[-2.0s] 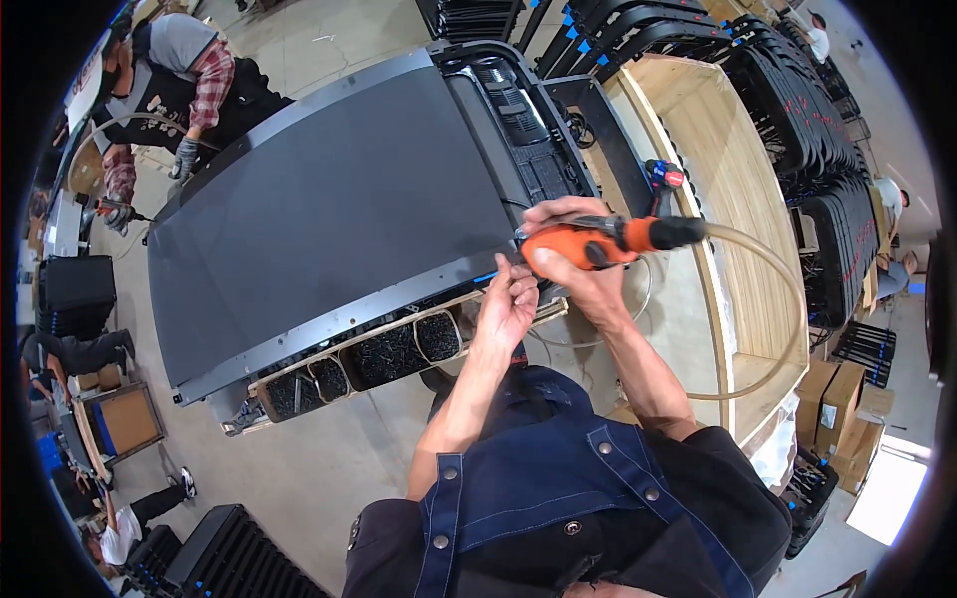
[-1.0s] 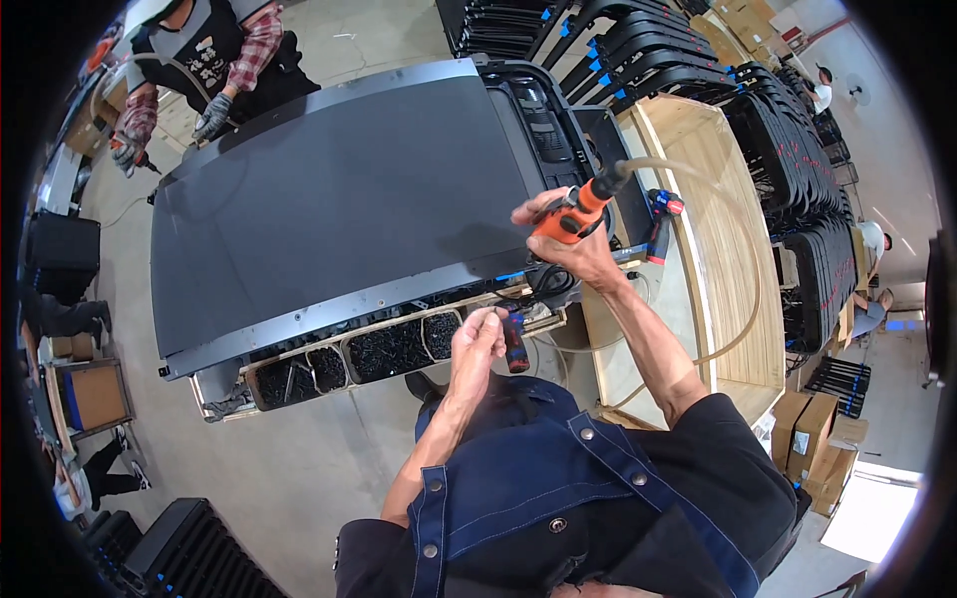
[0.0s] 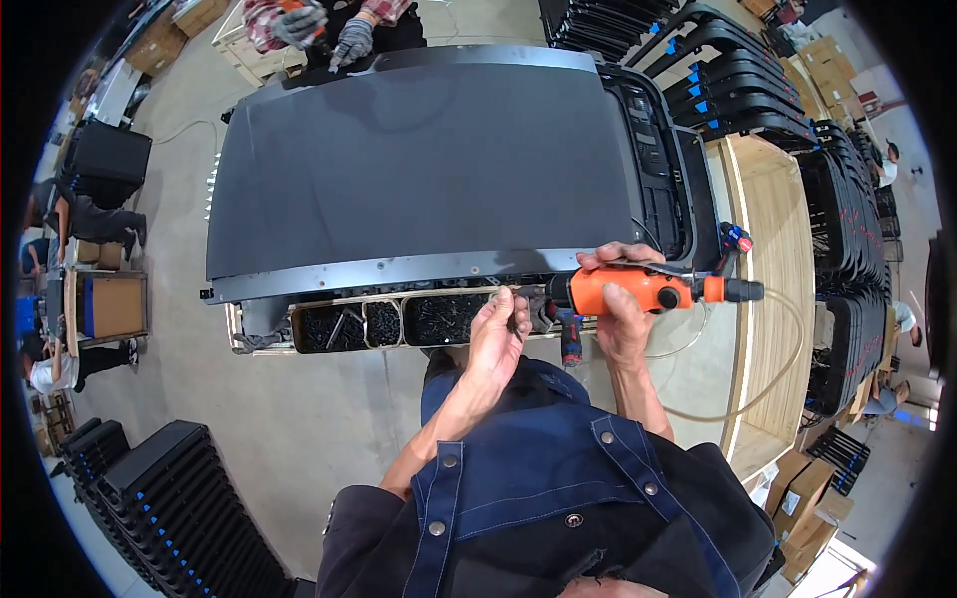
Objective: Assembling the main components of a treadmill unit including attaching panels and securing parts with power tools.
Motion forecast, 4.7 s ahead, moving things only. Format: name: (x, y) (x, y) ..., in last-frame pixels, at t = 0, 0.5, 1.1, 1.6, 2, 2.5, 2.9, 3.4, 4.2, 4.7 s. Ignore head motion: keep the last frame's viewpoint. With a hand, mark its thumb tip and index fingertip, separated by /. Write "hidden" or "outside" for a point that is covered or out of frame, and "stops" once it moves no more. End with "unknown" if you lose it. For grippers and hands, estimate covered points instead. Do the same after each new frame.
orange pneumatic screwdriver: (631, 290) (503, 258) (506, 241) (513, 268) (468, 268) (353, 288) (285, 279) (301, 264) (303, 279) (194, 280)
left hand: (501, 288)/(514, 293) (469, 289)/(490, 294) (431, 313)/(445, 301) (405, 325)/(420, 321) (365, 316)/(378, 309) (350, 307)/(361, 307) (340, 284)/(350, 297) (334, 310)/(355, 312) (273, 313)/(296, 311) (236, 290)/(246, 281)
right hand: (608, 291)/(632, 250) (464, 268)/(472, 230) (464, 253)/(468, 214) (493, 267)/(498, 219) (454, 259)/(467, 217) (352, 281)/(382, 237) (286, 286)/(288, 250) (286, 275)/(277, 243) (282, 282)/(295, 238) (180, 296)/(174, 263)

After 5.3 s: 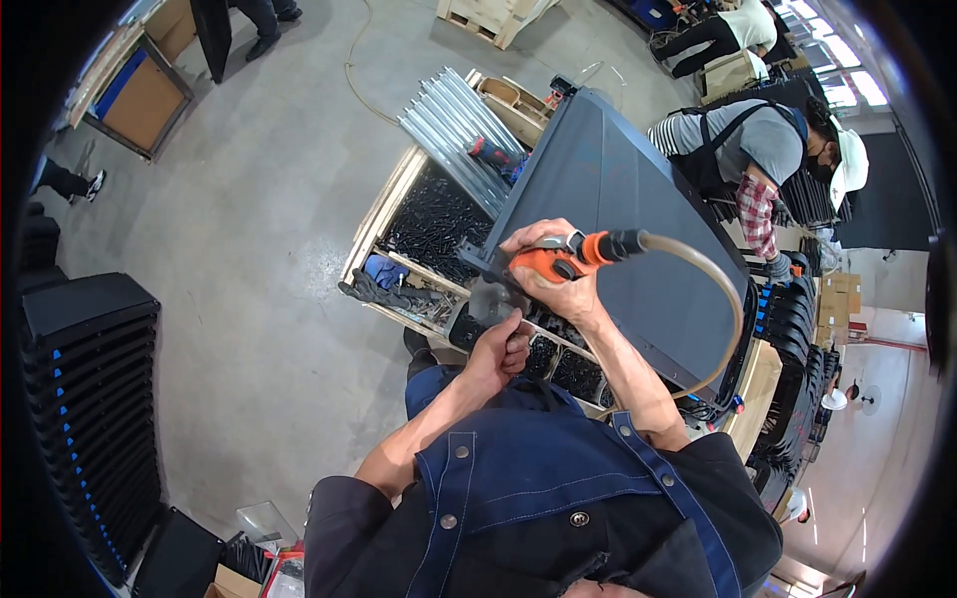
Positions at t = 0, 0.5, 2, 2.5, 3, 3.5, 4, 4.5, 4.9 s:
orange pneumatic screwdriver: (556, 262) (650, 354) (711, 446) hidden hidden hidden hidden hidden hidden
steel roller with black pulley: hidden hidden hidden hidden hidden (732, 442) (765, 426) (719, 411) (727, 415)
left hand: (514, 309)/(527, 332) (530, 342)/(539, 356) (677, 461)/(668, 460) (710, 458)/(711, 454) (710, 455)/(712, 452) (752, 438)/(747, 429) (772, 422)/(763, 411) (725, 413)/(714, 413) (735, 415)/(725, 400)
right hand: (514, 267)/(527, 240) (629, 346)/(652, 324) (708, 474)/(700, 463) (657, 439)/(652, 440) (665, 442)/(662, 443) (714, 469)/(714, 468) (728, 374)/(722, 373) (713, 311)/(709, 314) (753, 388)/(745, 383)

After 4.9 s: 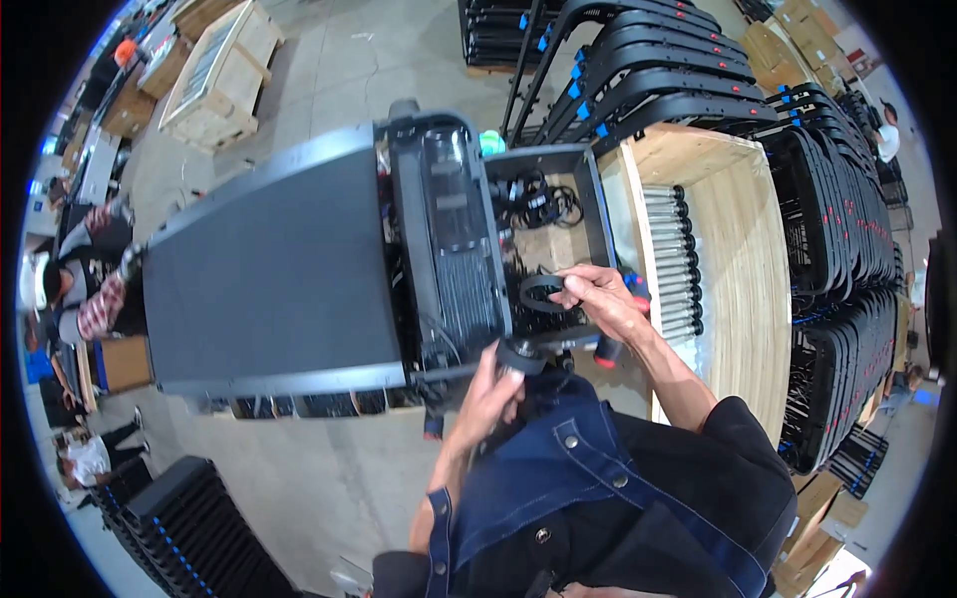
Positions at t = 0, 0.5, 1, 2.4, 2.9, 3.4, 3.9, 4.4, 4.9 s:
steel roller with black pulley: (511, 374) (485, 407) (363, 362) hidden hidden hidden hidden hidden hidden
black rubber drive belt loop: (544, 293) (490, 406) (482, 278) (319, 139) (354, 131) (401, 113) (408, 120) stops
left hand: (520, 372)/(510, 341) (496, 410)/(479, 372) (483, 288)/(458, 259) (402, 391)/(396, 386) (410, 393)/(408, 393) (439, 368)/(435, 373) (430, 373)/(414, 376) (428, 370)/(413, 369) (442, 386)/(445, 371)
right hand: (569, 280)/(554, 278) (505, 428)/(510, 413) (466, 305)/(467, 249) (312, 132)/(332, 133) (357, 121)/(385, 129) (414, 105)/(430, 119) (452, 126)/(462, 113) (530, 316)/(541, 317) (523, 321)/(528, 321)

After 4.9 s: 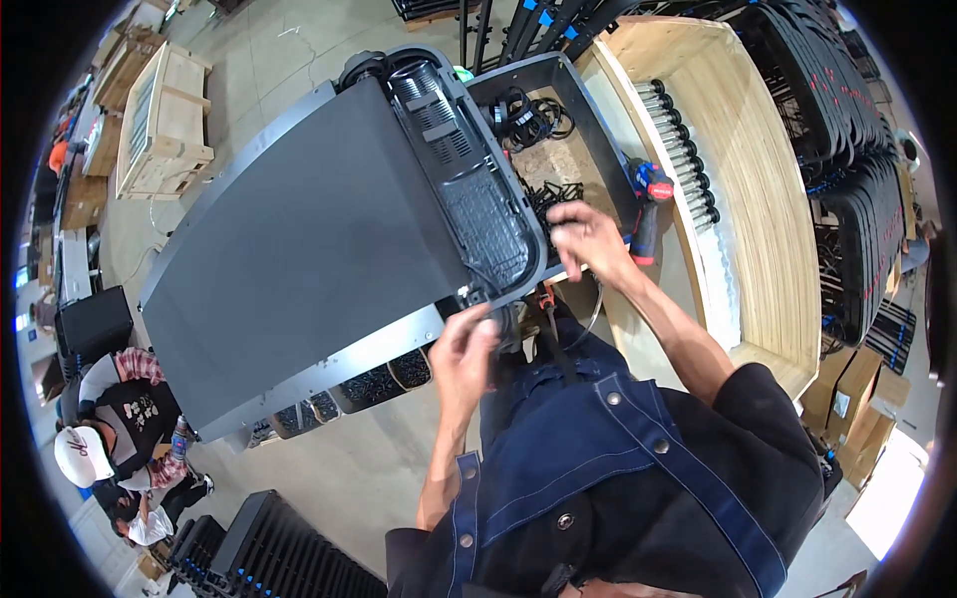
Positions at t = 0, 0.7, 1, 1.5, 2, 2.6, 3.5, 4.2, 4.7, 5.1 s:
long black bolt: (555, 226) (489, 276) (476, 273) hidden hidden hidden (481, 292) hidden hidden hidden
blue cordless drill with long bit: (648, 194) (648, 194) (648, 194) (648, 194) (648, 194) (650, 194) (629, 278) (623, 261) (615, 249) (646, 245)
left hand: (489, 326)/(487, 310) (456, 299)/(480, 280) (450, 295)/(477, 283) (444, 304)/(467, 291) (456, 306)/(458, 291) (460, 307)/(460, 297) (457, 312)/(455, 301) (450, 313)/(460, 295) (456, 307)/(478, 278) (391, 308)/(366, 281)
right hand: (555, 233)/(559, 233) (510, 285)/(514, 278) (496, 291)/(501, 284) (499, 297)/(494, 292) (489, 303)/(486, 292) (635, 209)/(652, 208) (620, 318)/(613, 304) (622, 298)/(607, 268) (619, 292)/(598, 269) (637, 279)/(627, 248)

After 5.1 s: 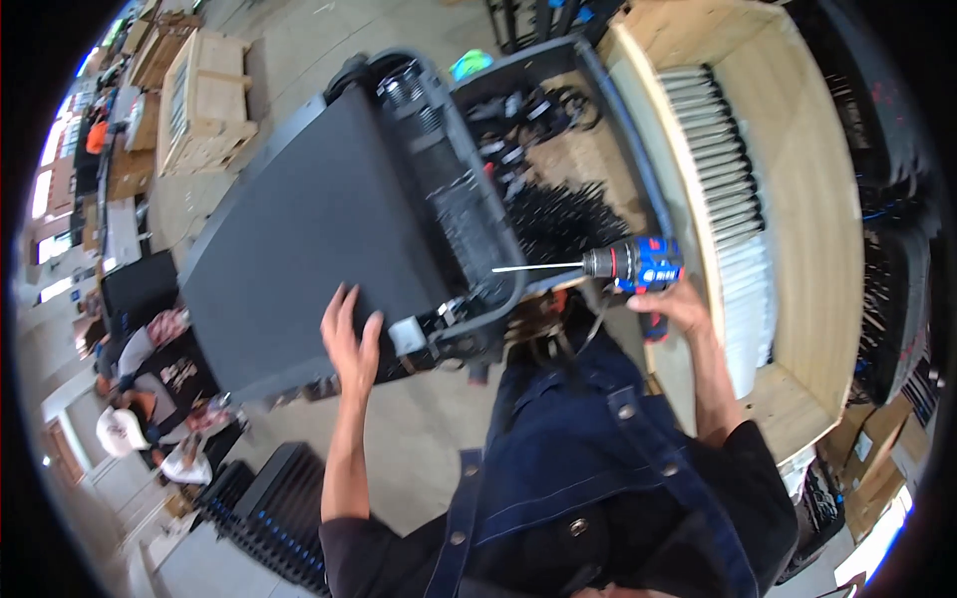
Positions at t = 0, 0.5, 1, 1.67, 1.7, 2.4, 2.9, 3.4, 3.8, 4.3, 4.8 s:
black treadmill deck: (329, 247) (329, 247) (329, 247) (329, 247) (329, 247) (330, 266) (311, 282) (301, 273) (279, 313) (276, 365) (342, 332)
blue cordless drill with long bit: (646, 269) (661, 181) (647, 190) stops
left hand: (376, 319)/(355, 293) (381, 322)/(358, 301) (396, 318)/(365, 300) (340, 368)/(319, 350) (338, 366)/(317, 348) (311, 391)/(287, 365) (312, 392)/(288, 368) (307, 379)/(286, 362) (280, 405)/(268, 394) (198, 492)/(174, 479) (215, 308)/(217, 306)
right hand: (630, 307)/(627, 269) (647, 193)/(665, 176) (430, 470)/(402, 448) outside outside (403, 325)/(409, 311) (420, 310)/(411, 303) (405, 309)/(392, 310) (379, 336)/(368, 333) (376, 340)/(366, 333) (423, 415)/(414, 409)

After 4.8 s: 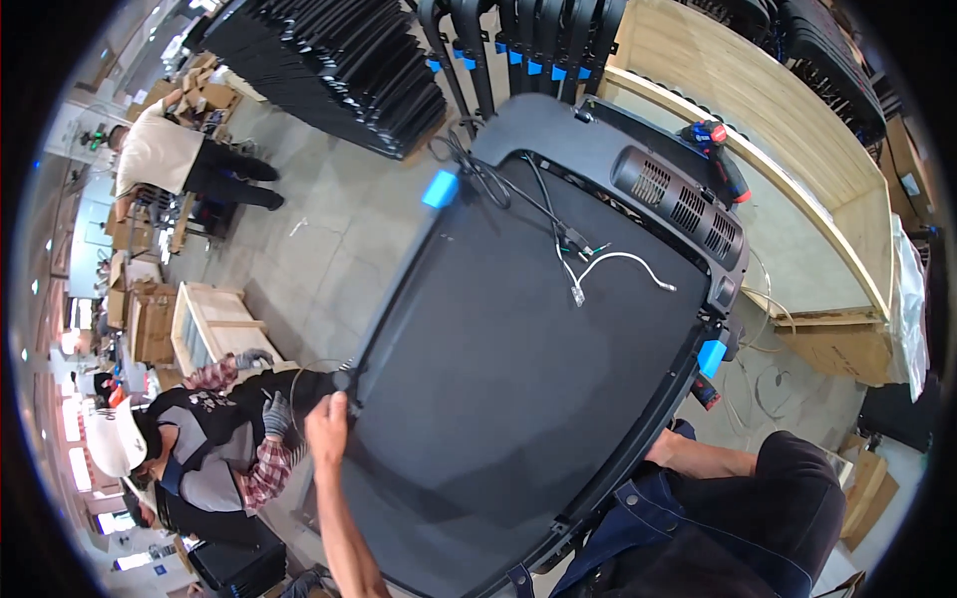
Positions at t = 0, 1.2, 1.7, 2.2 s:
black treadmill deck: (523, 351) (537, 399) stops
blue and red cordless drill: (703, 390) (679, 368) (703, 379) (743, 400)
left hand: (337, 394)/(337, 404) (637, 515)/(633, 510) (656, 436)/(646, 431) (660, 446)/(661, 436)
right hand: (659, 402)/(645, 404) (687, 390)/(697, 353) (723, 392)/(709, 360) (760, 415)/(741, 400)

